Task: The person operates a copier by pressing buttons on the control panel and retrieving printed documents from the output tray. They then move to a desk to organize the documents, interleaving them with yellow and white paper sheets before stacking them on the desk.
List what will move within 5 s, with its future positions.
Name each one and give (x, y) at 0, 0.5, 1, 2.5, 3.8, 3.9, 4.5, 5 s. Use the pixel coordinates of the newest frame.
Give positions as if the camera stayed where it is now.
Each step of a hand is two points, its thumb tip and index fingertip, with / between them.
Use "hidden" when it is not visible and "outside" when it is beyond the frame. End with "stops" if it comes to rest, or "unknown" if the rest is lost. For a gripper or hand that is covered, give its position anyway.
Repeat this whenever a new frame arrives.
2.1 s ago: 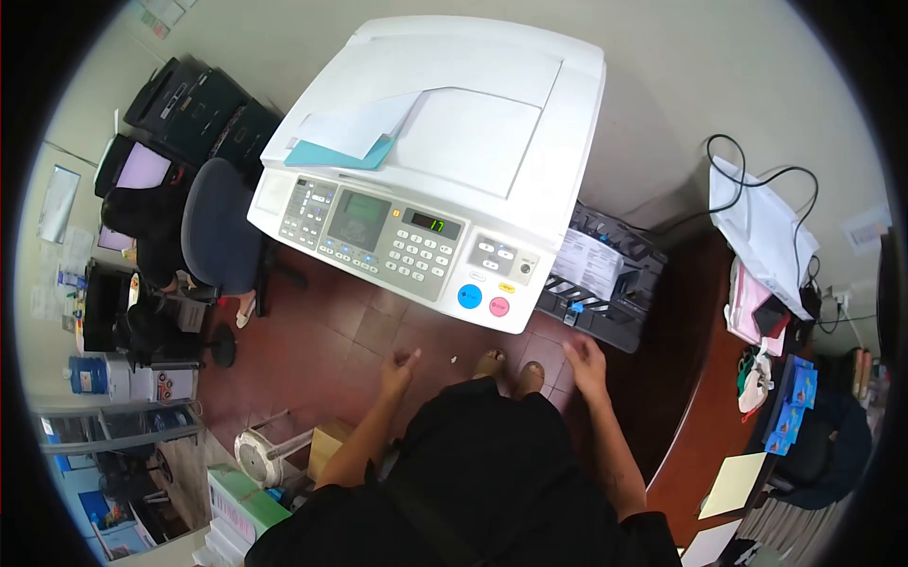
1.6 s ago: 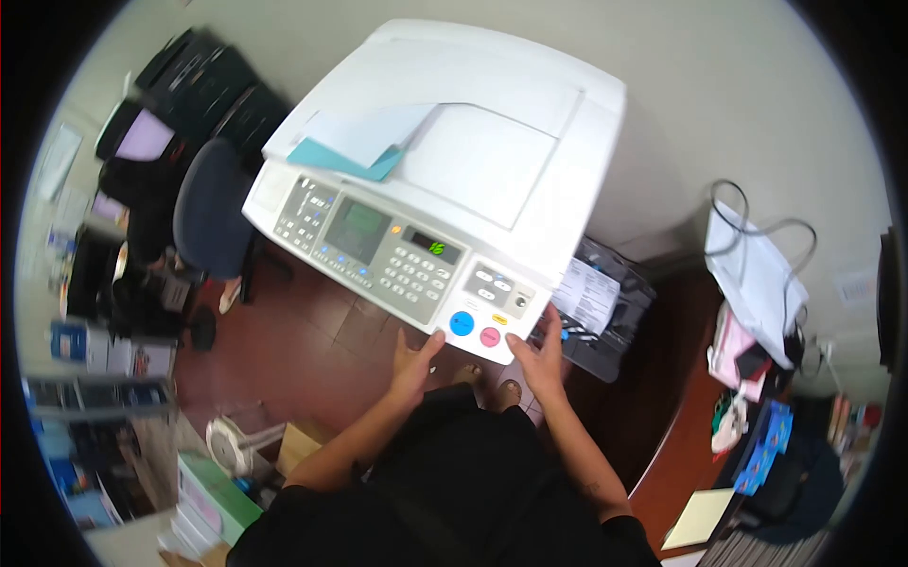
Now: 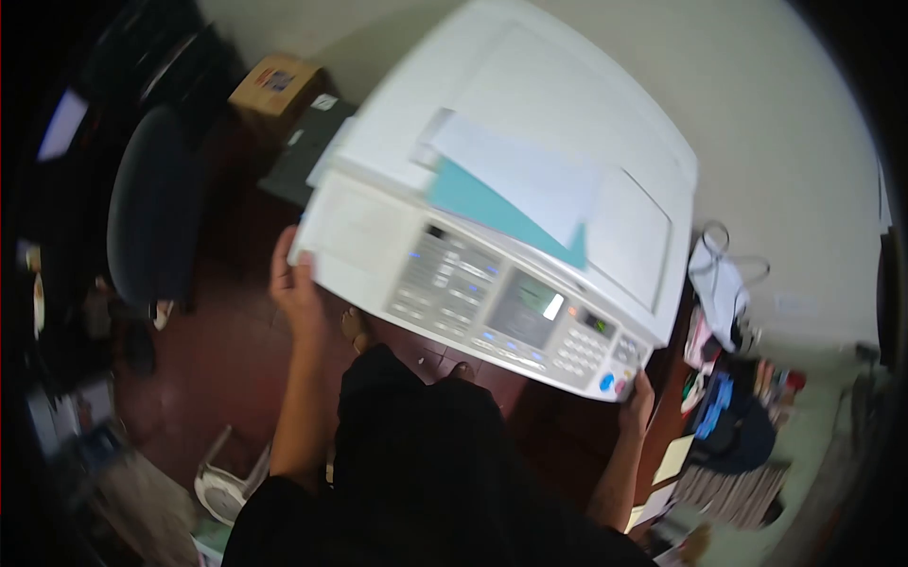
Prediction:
printed form sheet: hidden hidden hidden (583, 289) (583, 289) (583, 289) (582, 288) (717, 315)
left hand: (306, 252)/(292, 229) (304, 255)/(293, 231) (285, 259)/(281, 214) (294, 273)/(286, 221) (463, 505)/(454, 503) (468, 503)/(460, 501) (511, 470)/(506, 468) (692, 363)/(687, 329)
right hand: (640, 372)/(631, 364) (634, 368)/(633, 346) (638, 372)/(637, 344) (632, 365)/(630, 340) (583, 294)/(595, 279) (583, 293)/(594, 280) (603, 293)/(597, 285) (735, 324)/(732, 318)

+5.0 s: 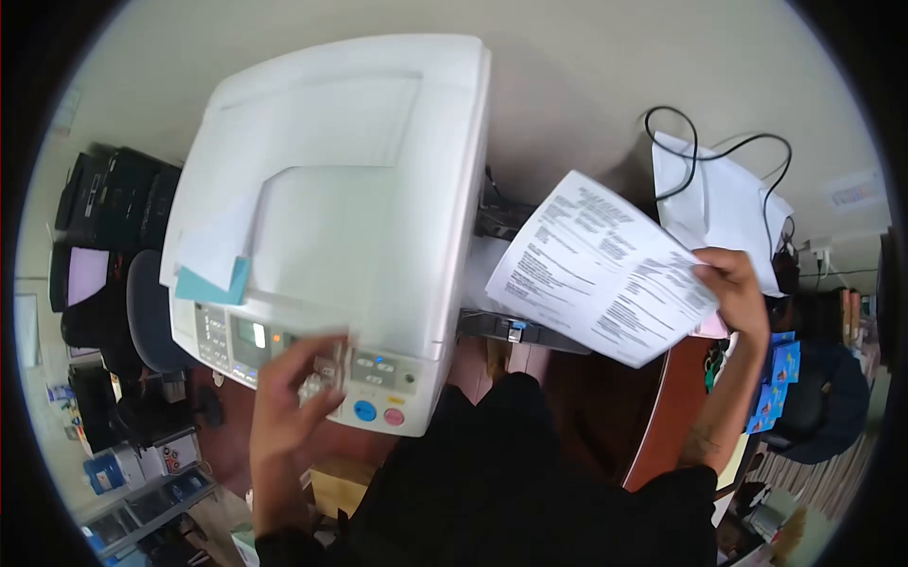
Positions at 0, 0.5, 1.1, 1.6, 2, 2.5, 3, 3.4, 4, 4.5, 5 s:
printed form sheet: (603, 269) (417, 281) (374, 242) (386, 282) (376, 283) (365, 268) hidden (80, 252) (454, 250) (686, 238) (696, 335)
blank white sheet: hidden hidden hidden hidden hidden (444, 288) (263, 109) (317, 179) (321, 185) stops
left hand: (343, 402)/(338, 343) (278, 354)/(221, 316) (302, 302)/(321, 297) (442, 399)/(426, 346) (430, 400)/(409, 336) (335, 340)/(344, 313) unknown
right hand: (693, 270)/(681, 259) (507, 227)/(495, 212) (541, 230)/(520, 221) (450, 351)/(428, 314) (449, 365)/(427, 323) (455, 336)/(452, 302) (249, 161)/(236, 97) (376, 191)/(376, 165) (556, 271)/(551, 241) (731, 329)/(734, 304) (724, 377)/(731, 356)

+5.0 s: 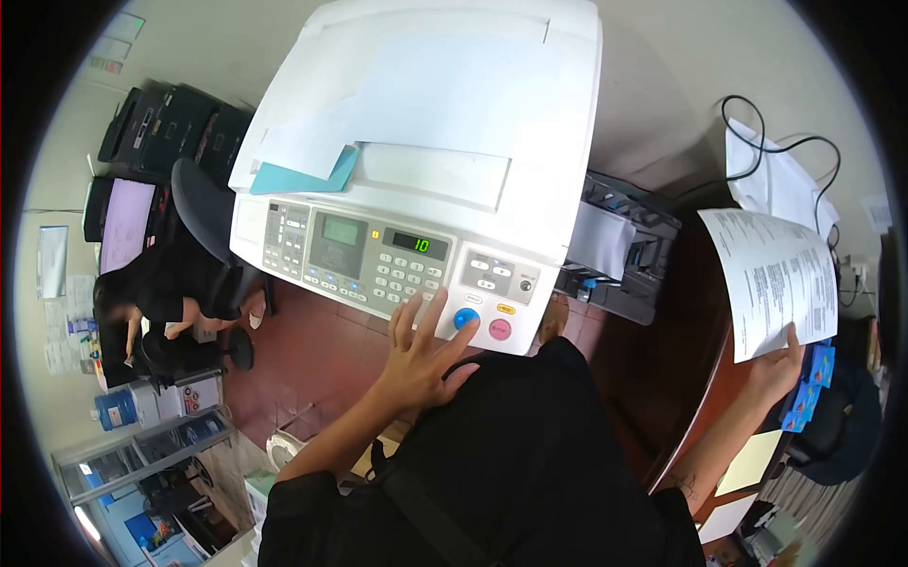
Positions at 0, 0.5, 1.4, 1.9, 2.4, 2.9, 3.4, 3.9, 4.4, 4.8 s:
printed form sheet: (775, 278) (748, 284) (707, 209) (696, 180) (692, 188) (694, 189) (701, 185) (717, 202) (742, 220) (740, 297)
blank white sheet: (600, 241) (600, 241) (600, 241) (600, 241) (639, 208) (631, 214) (658, 198) (718, 269) (486, 62) (450, 95)
left hand: (476, 365)/(478, 326) (449, 374)/(453, 345) (558, 356)/(556, 366) (582, 228)/(562, 213) (579, 232)/(560, 214) (570, 231)/(559, 222) (611, 232)/(605, 231) (652, 324)/(663, 308) (336, 88)/(330, 79) (360, 66)/(325, 43)
right hand: (792, 328)/(796, 314) (761, 298)/(764, 282) (740, 250)/(740, 243) (731, 218)/(728, 216) (727, 229)/(725, 227) (728, 229)/(726, 227) (733, 225)/(732, 221) (758, 243)/(756, 236) (777, 289)/(778, 278) (753, 363)/(760, 352)

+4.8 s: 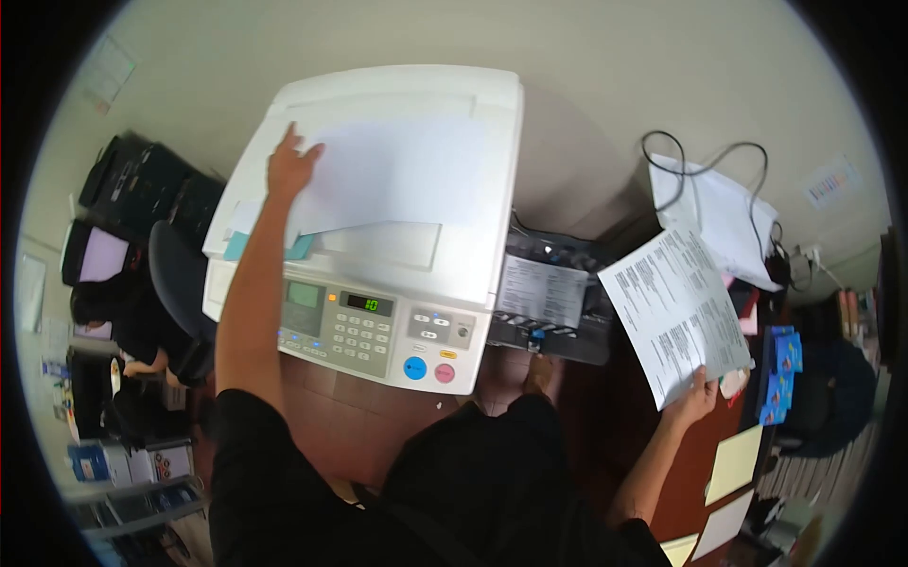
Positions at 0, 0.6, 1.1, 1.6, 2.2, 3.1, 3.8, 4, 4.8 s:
printed form sheet: (675, 312) (666, 296) (632, 274) (629, 283) (627, 273) (594, 288) (618, 315) (612, 318) (607, 323)
left hand: (318, 147)/(290, 125) (388, 448)/(387, 446) (417, 451)/(416, 446) (404, 447)/(403, 435) (424, 422)/(419, 423) (421, 429)/(412, 428) (550, 309)/(547, 310) (544, 272)/(544, 267) (543, 278)/(547, 273)
right hand: (701, 367)/(707, 356) (691, 344)/(693, 335) (666, 311)/(668, 303) (656, 316)/(656, 308) (659, 310)/(659, 302) (630, 309)/(629, 303) (643, 342)/(638, 337) (636, 347)/(632, 342) (629, 352)/(627, 349)

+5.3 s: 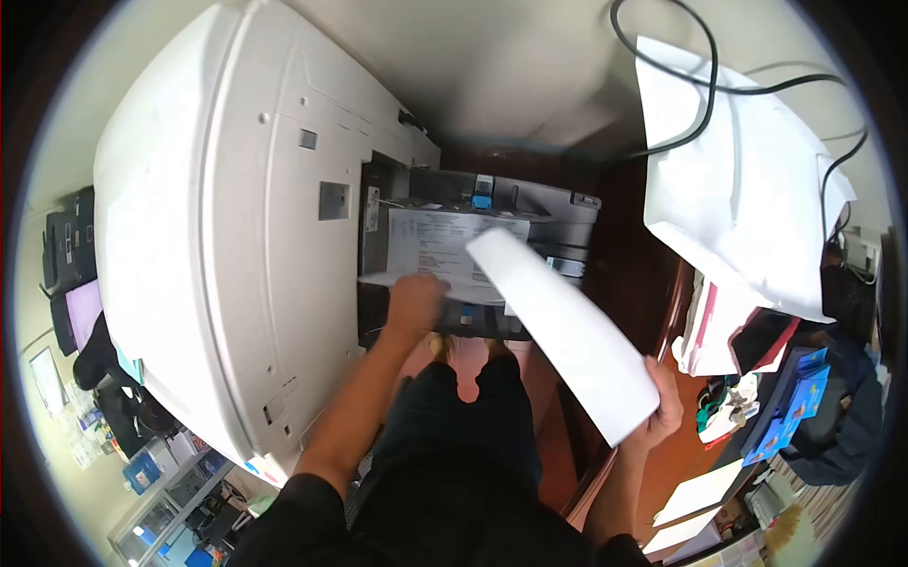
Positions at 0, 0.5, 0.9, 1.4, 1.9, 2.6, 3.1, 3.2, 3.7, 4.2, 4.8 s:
printed form sheet: (570, 333) (395, 283) (328, 404) stops
printed form sheet: (440, 286) (422, 399) (429, 433) (470, 376) (460, 374) (498, 392) (496, 415) (489, 401) (479, 407) (487, 389) (439, 315)
blank white sheet: hidden hidden hidden hidden hidden (427, 379) (438, 383) (423, 379) (418, 387) (404, 371) (336, 421)
left hand: (436, 297)/(444, 288) (397, 428)/(418, 410) (386, 433)/(403, 422) (472, 381)/(446, 347) (460, 437)/(458, 416) (438, 426)/(449, 395) (447, 434)/(447, 408) (443, 433)/(444, 409) (442, 454)/(440, 424) (438, 426)/(446, 412) (349, 469)/(345, 467)
right hand: (632, 377)/(640, 357) (494, 263)/(488, 251) (485, 292)/(489, 271) (523, 393)/(514, 362) (452, 448)/(482, 374) (507, 425)/(485, 390) (491, 443)/(519, 398) (479, 445)/(488, 404) (448, 464)/(456, 425) (498, 425)/(484, 385) (466, 309)/(457, 298)

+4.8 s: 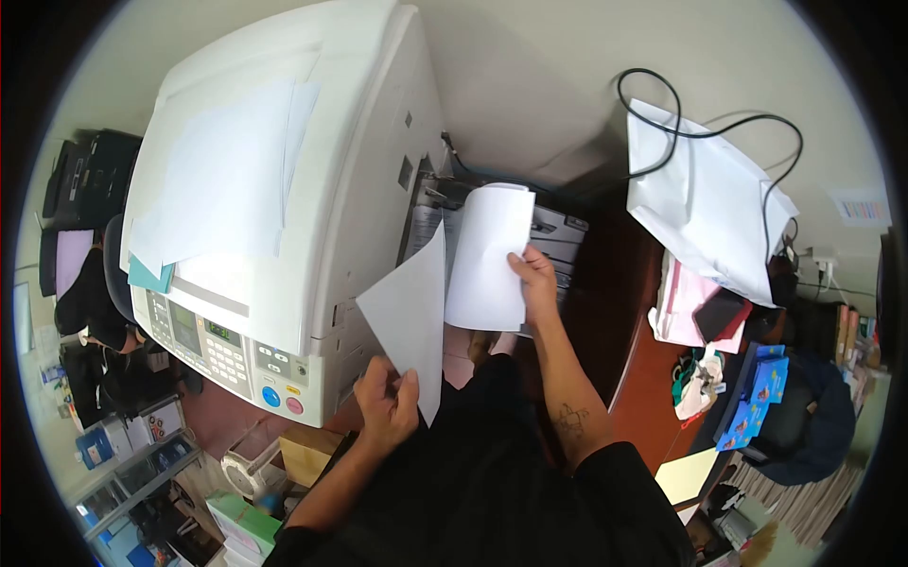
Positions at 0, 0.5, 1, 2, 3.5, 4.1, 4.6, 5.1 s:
printed form sheet: (490, 258) (460, 253) (457, 248) (457, 257) hidden hidden hidden hidden
blank white sheet: (409, 319) (400, 346) (420, 337) (613, 261) (197, 193) stops
left hand: (410, 369)/(405, 369) (407, 378)/(401, 376) (415, 370)/(408, 369) (512, 260)/(511, 247) (225, 430)/(215, 422) (245, 403)/(245, 376) (254, 415)/(261, 393) (288, 415)/(286, 407)
right hand: (509, 256)/(502, 249) (500, 258)/(496, 254) (487, 261)/(484, 252) (647, 304)/(649, 306) (252, 131)/(274, 119) (269, 439)/(262, 407) (271, 444)/(260, 418) (276, 455)/(267, 439)

